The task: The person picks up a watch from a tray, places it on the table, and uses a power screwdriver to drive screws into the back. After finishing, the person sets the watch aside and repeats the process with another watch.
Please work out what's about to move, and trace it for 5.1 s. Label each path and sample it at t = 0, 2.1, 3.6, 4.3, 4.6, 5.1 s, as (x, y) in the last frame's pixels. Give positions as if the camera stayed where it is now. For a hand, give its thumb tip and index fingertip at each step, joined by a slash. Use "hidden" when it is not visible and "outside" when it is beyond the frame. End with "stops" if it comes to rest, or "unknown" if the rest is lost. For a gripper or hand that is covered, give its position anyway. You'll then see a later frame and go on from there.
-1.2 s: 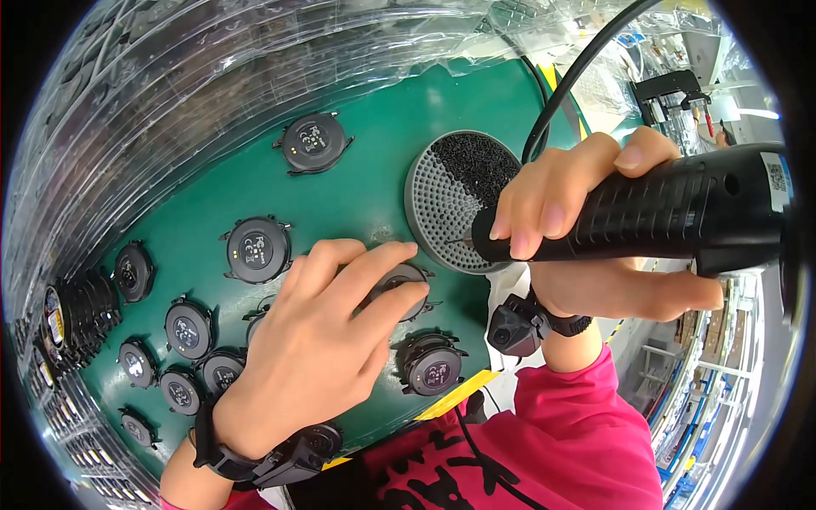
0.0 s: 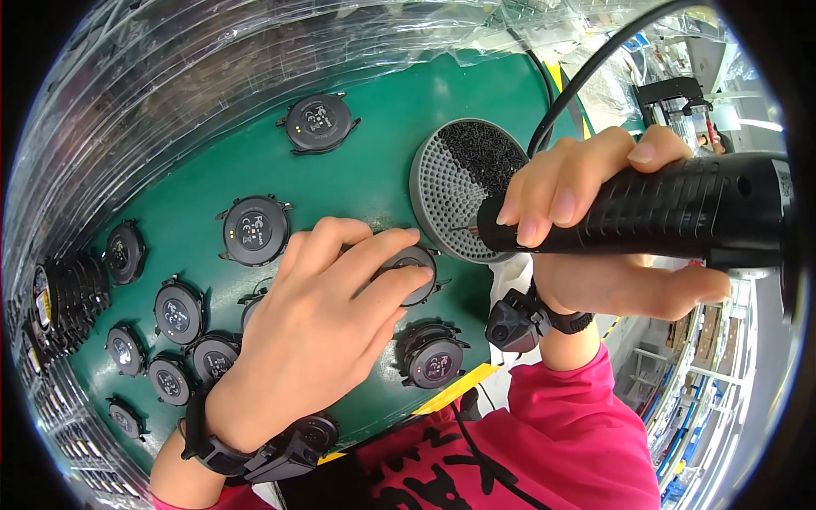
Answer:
black power screwdriver: (637, 210) (616, 249) (627, 245) (632, 263) (652, 212) (648, 210)
round black watch case: (404, 275) (410, 271) (399, 259) (400, 257) (351, 191) (351, 191)
round black watch case: (265, 315) (265, 315) (265, 315) (265, 315) (301, 309) (362, 297)
left hand: (386, 312)/(413, 277) (392, 311)/(426, 276) (384, 303)/(407, 255) (384, 301)/(407, 254) (339, 273)/(374, 187) (314, 342)/(332, 285)
right hand: (715, 347)/(662, 144) (729, 407)/(644, 162) (734, 354)/(675, 158) (703, 381)/(649, 196) (732, 324)/(679, 145) (721, 319)/(657, 140)

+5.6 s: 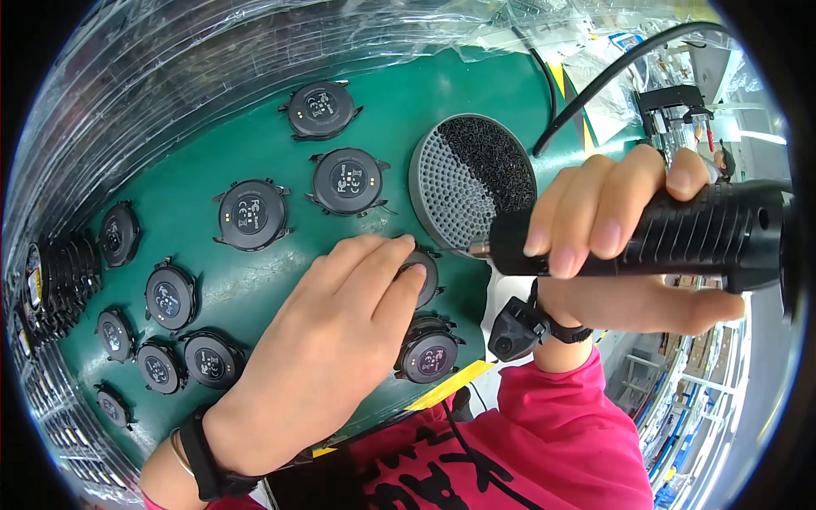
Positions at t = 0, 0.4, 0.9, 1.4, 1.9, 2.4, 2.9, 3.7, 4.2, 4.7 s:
black power screwdriver: (641, 235) (621, 249) (613, 291) (640, 202) (631, 212) (621, 247) (612, 291) (637, 206) (622, 247) (601, 270)
right hand: (736, 343)/(693, 158) (711, 393)/(661, 169) (659, 444)/(633, 227) (716, 324)/(659, 141) (724, 342)/(675, 141) (714, 371)/(664, 168) (709, 377)/(641, 177) (725, 315)/(661, 128) (726, 364)/(683, 169) (703, 427)/(655, 185)

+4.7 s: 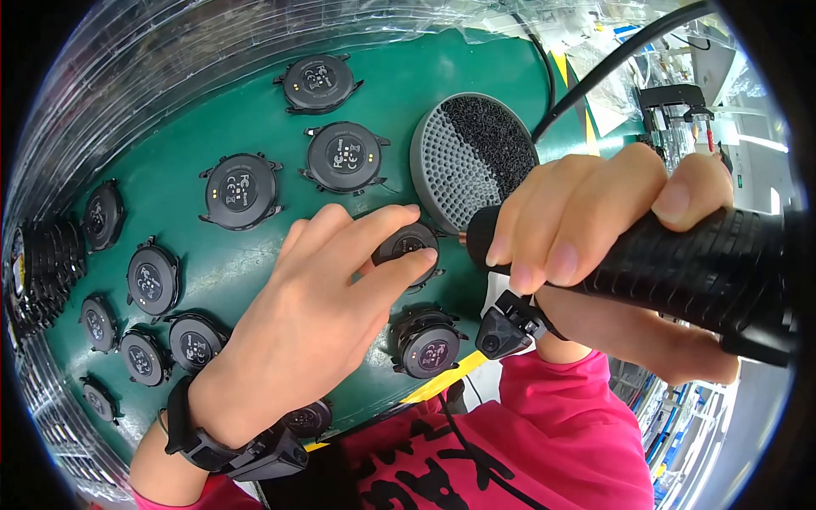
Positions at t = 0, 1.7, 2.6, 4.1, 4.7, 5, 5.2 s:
black power screwdriver: (635, 255) (648, 243) (671, 188) (650, 241) (630, 304) (642, 223) (660, 186)
round black watch case: (407, 252) hidden (328, 165) stops
round black watch case: hidden hidden (312, 357) (411, 270) (407, 274) (410, 274) (413, 269)
right hand: (723, 417)/(696, 170) (729, 375)/(691, 170) (731, 289)/(679, 129) (731, 411)/(711, 188) (693, 432)/(671, 214) (724, 364)/(672, 162) (740, 290)/(696, 120)

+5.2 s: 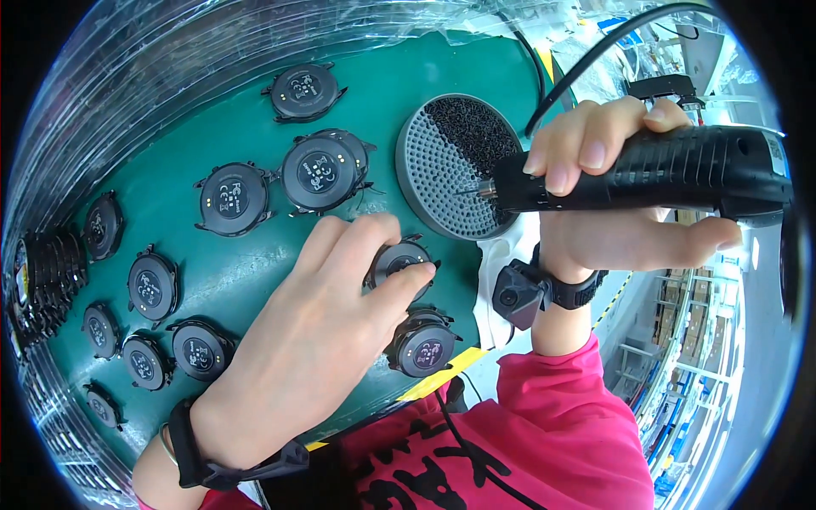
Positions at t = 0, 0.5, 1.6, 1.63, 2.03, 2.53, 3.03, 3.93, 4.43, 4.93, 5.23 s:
black power screwdriver: (641, 173) (633, 176) (613, 283) (614, 283) (639, 175) (632, 183) (623, 226) (600, 236) (589, 216) (627, 178) (623, 183)
round black watch case: (402, 269) (400, 268) (393, 268) (393, 268) (394, 263) (397, 260) (396, 257) (386, 258) (369, 259) (382, 264) (382, 260)
left hand: (382, 321)/(420, 274) (387, 324)/(424, 264) (385, 321)/(411, 273) (385, 321)/(412, 273) (354, 315)/(393, 259) (360, 302)/(399, 252) (366, 300)/(399, 249) (360, 295)/(391, 248) (354, 293)/(382, 248) (364, 309)/(400, 243) (361, 305)/(392, 244)
right hand: (732, 272)/(672, 103) (727, 293)/(667, 113) (717, 370)/(668, 188) (721, 362)/(672, 181) (723, 289)/(669, 116) (711, 304)/(664, 131) (728, 364)/(676, 135) (708, 389)/(657, 163) (701, 342)/(623, 149) (713, 290)/(642, 113) (718, 306)/(654, 128)

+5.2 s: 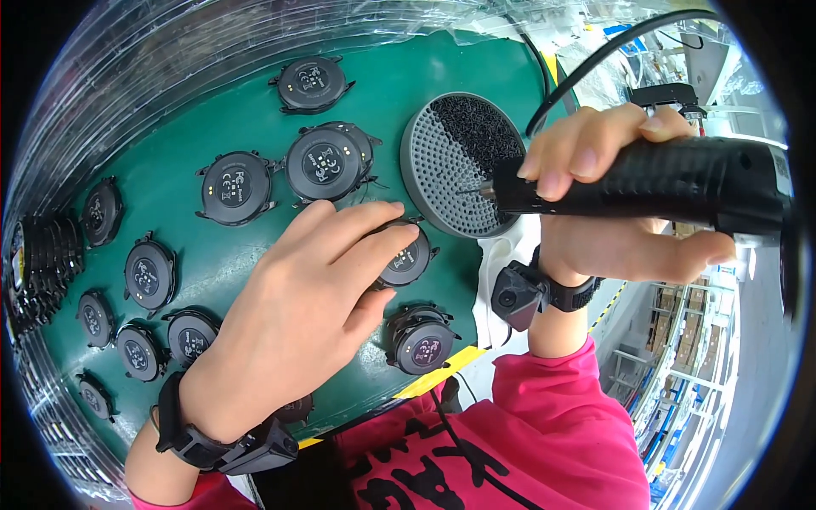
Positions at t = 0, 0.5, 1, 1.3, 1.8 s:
black power screwdriver: (641, 180) (636, 249) (624, 285) (627, 200) (670, 165)
round black watch case: (399, 252) (403, 252) (402, 247) (392, 247) (420, 335)
left hand: (373, 300)/(409, 237) (379, 301)/(410, 235) (378, 297)/(408, 230) (364, 293)/(398, 229) (402, 367)/(467, 316)
right hand: (727, 300)/(674, 127) (697, 425)/(669, 207) (714, 368)/(657, 181) (721, 294)/(645, 143) (722, 232)/(657, 111)

